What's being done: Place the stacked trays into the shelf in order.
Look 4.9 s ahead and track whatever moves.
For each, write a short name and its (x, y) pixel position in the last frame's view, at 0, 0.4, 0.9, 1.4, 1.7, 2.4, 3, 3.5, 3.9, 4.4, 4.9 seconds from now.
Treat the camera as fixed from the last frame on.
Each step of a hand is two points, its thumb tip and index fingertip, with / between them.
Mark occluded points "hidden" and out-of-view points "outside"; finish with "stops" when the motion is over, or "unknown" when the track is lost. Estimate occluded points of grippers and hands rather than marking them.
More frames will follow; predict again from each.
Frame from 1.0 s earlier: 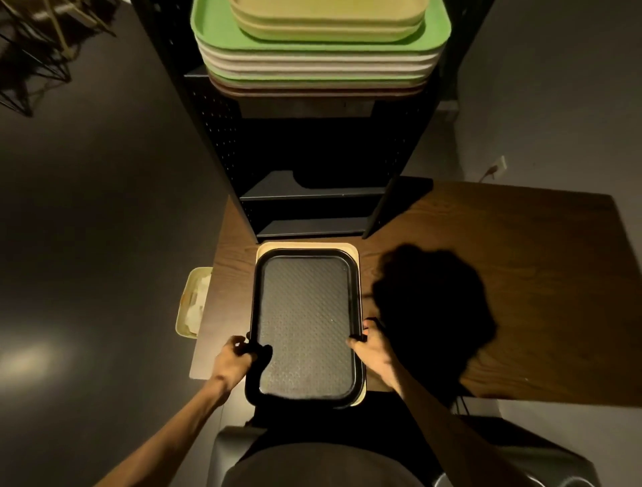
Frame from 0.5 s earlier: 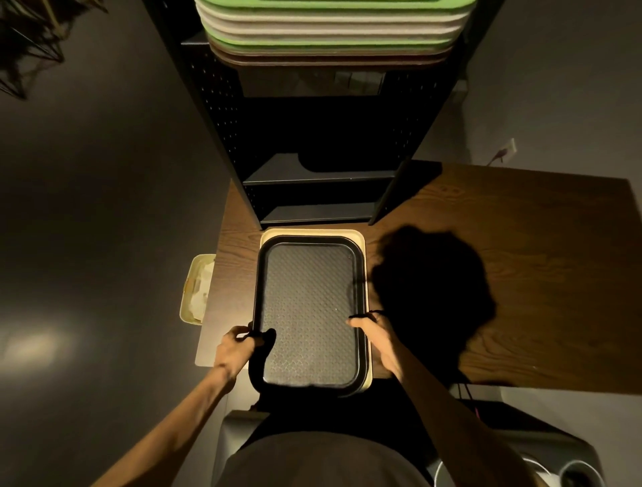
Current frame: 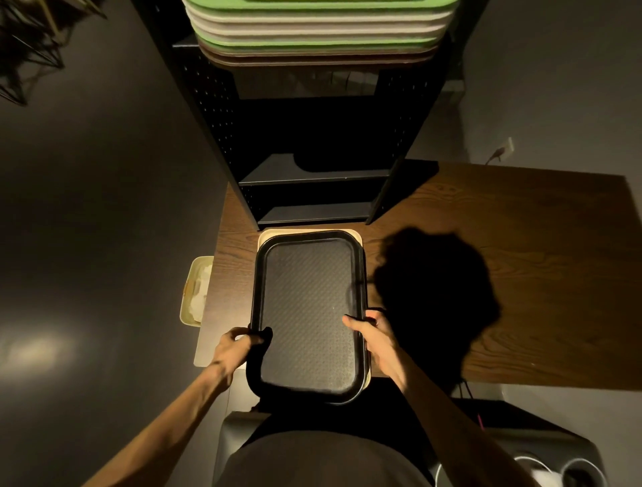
stack of black trays: (308, 315) (307, 313) (323, 310) (326, 247) (323, 237) (315, 223) (319, 192) (310, 177) stops
large beige trays: (309, 231) (309, 231) (309, 231) (309, 231) (309, 231) (309, 231) (309, 231) (309, 231) (309, 231) (309, 231) (310, 309)
left hand: (264, 341)/(256, 336) (266, 347)/(263, 344) (284, 335)/(292, 337) (285, 254)/(279, 268) (277, 230)/(259, 246) (275, 246)/(278, 253) (284, 231)/(290, 233) (269, 194)/(279, 202) (273, 197)/(285, 206) (261, 328)/(258, 326) (264, 359)/(261, 355)
right hand: (340, 316)/(354, 312) (336, 309)/(346, 299) (373, 302)/(368, 301) (386, 241)/(372, 238) (378, 228)/(363, 234) (362, 245)/(365, 253) (362, 217)/(347, 240) (350, 192)/(334, 212) (347, 197)/(337, 211) (359, 301)/(362, 300) (355, 343)/(363, 341)

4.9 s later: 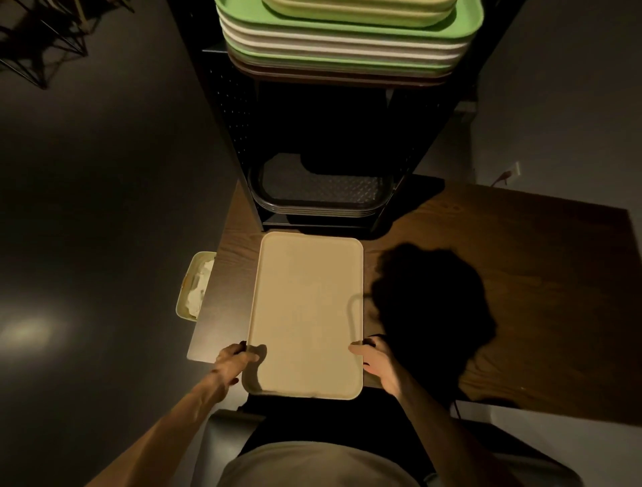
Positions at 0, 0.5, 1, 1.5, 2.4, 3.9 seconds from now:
large beige trays: (306, 313) (320, 328) (335, 344) (323, 303) (317, 250) (316, 226)
left hand: (256, 359)/(253, 354) (262, 367)/(251, 365) (265, 370)/(266, 351) (263, 331)/(262, 329) (265, 305)/(270, 298) (272, 257)/(274, 256)
right hand: (347, 351)/(355, 349) (376, 344)/(375, 349) (390, 349)/(382, 344) (381, 317)/(370, 317) (364, 305)/(361, 309) (362, 259)/(356, 260)

